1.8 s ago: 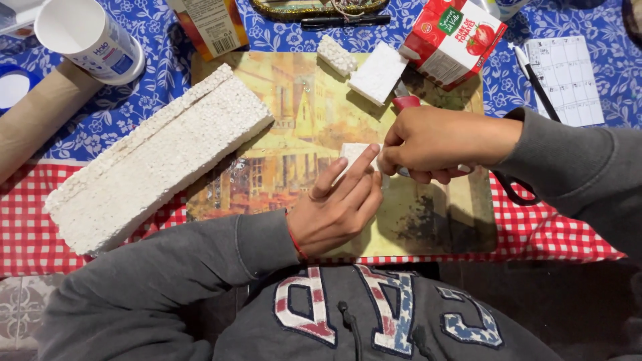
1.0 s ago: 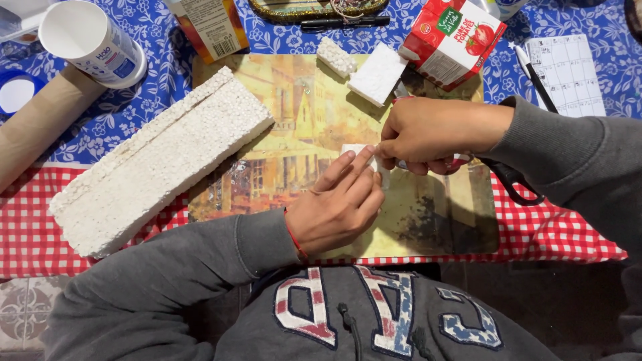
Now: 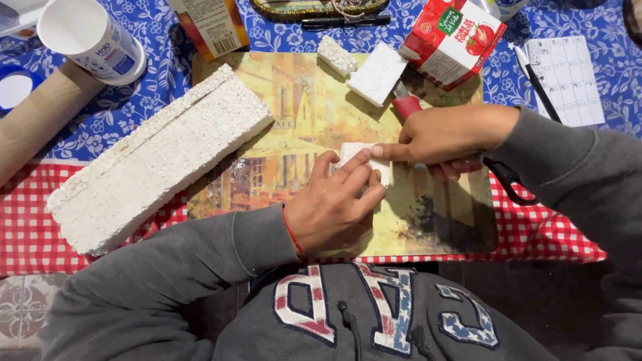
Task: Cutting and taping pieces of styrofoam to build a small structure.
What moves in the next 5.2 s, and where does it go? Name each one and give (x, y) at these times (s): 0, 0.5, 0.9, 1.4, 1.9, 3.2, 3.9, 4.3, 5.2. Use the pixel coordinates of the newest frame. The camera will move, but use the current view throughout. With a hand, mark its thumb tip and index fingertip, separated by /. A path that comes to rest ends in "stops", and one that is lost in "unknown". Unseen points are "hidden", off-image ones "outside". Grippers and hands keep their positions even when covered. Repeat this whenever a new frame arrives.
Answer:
small stacked styrofoam cube: (363, 163) (366, 162) (363, 163) (361, 163) (356, 169) (379, 201) (395, 232) (383, 203) (321, 177)
roll of clear tape: (449, 163) (443, 169) (444, 169) (436, 174) (432, 191) (418, 231) (425, 279) (424, 279) (404, 219)
left hand: (368, 214)/(375, 187) (381, 210)/(380, 183) (393, 201)/(381, 157) (378, 189)/(376, 154) (380, 198)/(362, 163) (379, 239)/(364, 184) (389, 274)/(402, 200) (408, 250)/(386, 169) (355, 212)/(316, 146)
right hand: (371, 154)/(425, 174) (385, 154)/(404, 156) (383, 154)/(406, 172) (399, 160)/(392, 161) (450, 225)/(454, 233) (409, 217)/(413, 205) (405, 249)/(408, 180) (412, 255)/(397, 162) (399, 242)/(423, 263)

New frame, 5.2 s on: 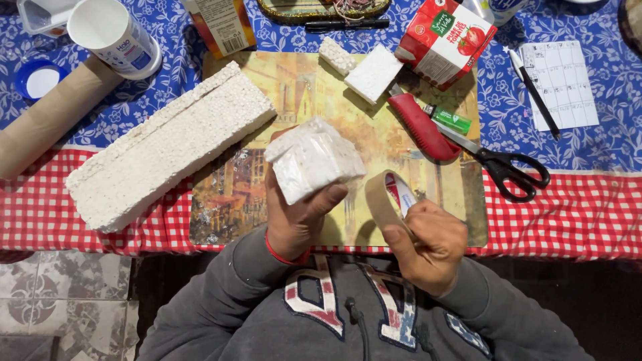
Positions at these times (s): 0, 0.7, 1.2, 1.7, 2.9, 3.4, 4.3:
small stacked styrofoam cube: (314, 160) (340, 187) (349, 198) (362, 189) (356, 172) (348, 178) (321, 153)
roll of clear tape: (392, 204) (403, 174) (350, 252) hidden hidden hidden (344, 193)
left hand: (344, 192)/(311, 133) (313, 211)/(354, 165) (318, 213)/(356, 162) (338, 213)/(347, 161) (359, 186)/(352, 128) (355, 188)/(360, 141) (338, 141)/(328, 106)
right hand: (386, 225)/(409, 246) (382, 202)/(391, 207) (394, 234)/(401, 151) (389, 213)/(362, 147) (382, 185)/(373, 156) (380, 200)/(368, 166) (352, 203)/(363, 176)

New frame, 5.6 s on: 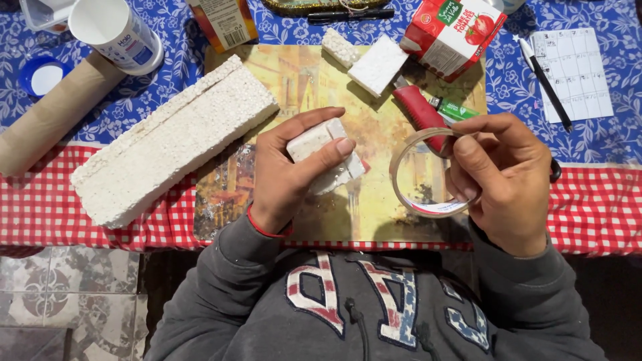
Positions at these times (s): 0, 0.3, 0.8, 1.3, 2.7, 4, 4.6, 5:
small stacked styrofoam cube: (325, 155) (331, 162) (340, 175) (339, 173) (352, 196) (368, 198) (371, 199) (363, 181)
roll of clear tape: (434, 172) (431, 162) (410, 167) (389, 154) (402, 180) (415, 150) (424, 182) (419, 174)
left hand: (346, 149)/(342, 116) (349, 155)/(351, 123) (357, 163)/(371, 149) (352, 156)/(368, 150) (334, 136)/(392, 163) (380, 220)/(384, 168) (362, 208)/(379, 158) (366, 210)/(363, 149)
right hand: (463, 142)/(460, 132) (456, 128)/(451, 118) (420, 124)/(414, 116) (389, 196)/(416, 156) (384, 191)/(366, 158) (379, 225)/(385, 172) (395, 203)/(384, 166) (397, 205)/(405, 166)

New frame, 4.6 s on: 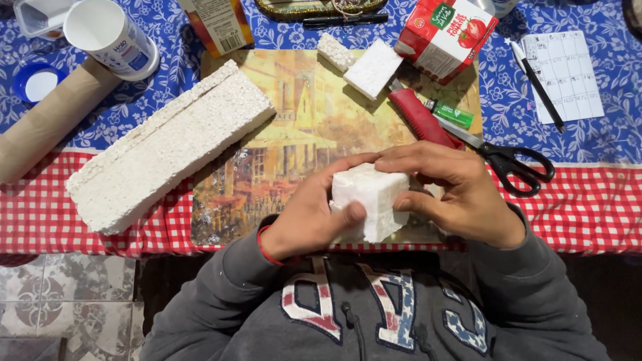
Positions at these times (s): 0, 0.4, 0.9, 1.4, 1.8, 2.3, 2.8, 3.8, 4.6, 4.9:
small stacked styrofoam cube: (369, 201) (361, 182) (353, 176) (339, 177) (340, 188) (359, 190) (345, 182) (363, 177) (351, 190) (344, 185)
roll of clear tape: (421, 183) (416, 175) (413, 189) (441, 185) (419, 183) (418, 183) (424, 192) (431, 186) (440, 169) (445, 168)
left hand: (361, 209)/(376, 159) (364, 211)/(361, 151) (368, 199)/(354, 151) (347, 195)/(337, 143) (326, 200)/(349, 152) (308, 184)/(355, 142) (361, 211)/(351, 148) (345, 206)/(346, 137) (359, 218)/(353, 154) (354, 212)/(347, 151)
right hand: (393, 204)/(382, 168) (395, 206)/(402, 168) (396, 195)/(397, 173) (414, 192)/(412, 197) (396, 197)/(400, 195) (395, 217)/(399, 212) (397, 227)/(400, 201) (398, 202)/(411, 194) (417, 207)/(413, 177) (425, 206)/(422, 176)

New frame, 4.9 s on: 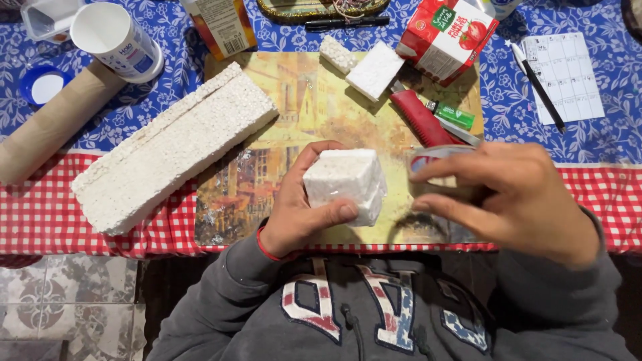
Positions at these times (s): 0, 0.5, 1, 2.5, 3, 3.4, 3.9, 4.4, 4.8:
small stacked styrofoam cube: (345, 186) (352, 176) (355, 195) (340, 184) (341, 189) (351, 189) (342, 183) (351, 183) (358, 179)
roll of clear tape: (444, 168) (493, 212) (437, 150) (416, 197) (415, 171) (419, 172) (410, 187) (416, 177) (402, 173)
left hand: (355, 212)/(347, 151) (363, 197)/(342, 149) (353, 227)/(346, 156) (353, 191)/(337, 150) (318, 193)/(348, 151) (325, 214)/(341, 142) (359, 210)/(349, 159) (340, 205)/(351, 149) (376, 199)/(379, 154)
right hand: (425, 206)/(422, 176) (436, 269)/(429, 237) (415, 193)/(408, 168) (397, 215)/(387, 188) (384, 186)/(387, 178) (393, 191)/(395, 177) (390, 210)/(389, 190) (390, 200)/(393, 184) (383, 194)/(388, 181)

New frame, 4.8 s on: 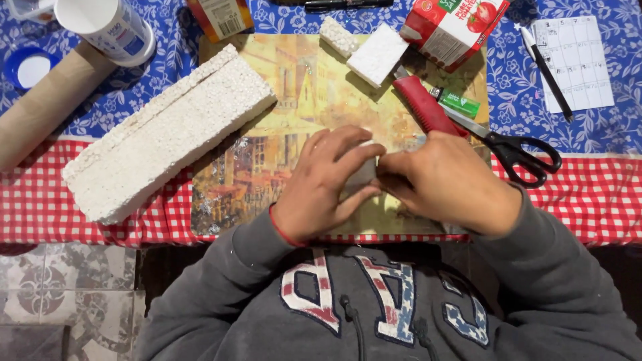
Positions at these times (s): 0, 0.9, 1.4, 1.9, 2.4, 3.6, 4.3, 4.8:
small stacked styrofoam cube: (358, 172) (347, 172) (345, 174) (345, 175) (346, 175) (344, 179) (343, 177) (338, 178)
roll of clear tape: (403, 165) (366, 104) (368, 106) (365, 107) (366, 106) (352, 91) (343, 85) (387, 135)
black-handled scissors: (496, 141) (496, 141) (487, 140) (502, 162) (453, 183) (443, 160) (435, 161) (435, 161)
left hand: (377, 193)/(380, 147) (357, 163)/(369, 149) (357, 166)/(373, 142) (355, 168)/(372, 140) (356, 168)/(373, 141) (356, 172)/(372, 123) (357, 173)/(368, 112) (354, 154)/(358, 154)
right hand: (384, 188)/(388, 174) (396, 107)/(389, 82) (504, 161)/(496, 139) (534, 192)/(532, 159) (476, 226)/(445, 195) (482, 181)/(477, 148) (342, 204)/(361, 143) (405, 176)/(432, 113)

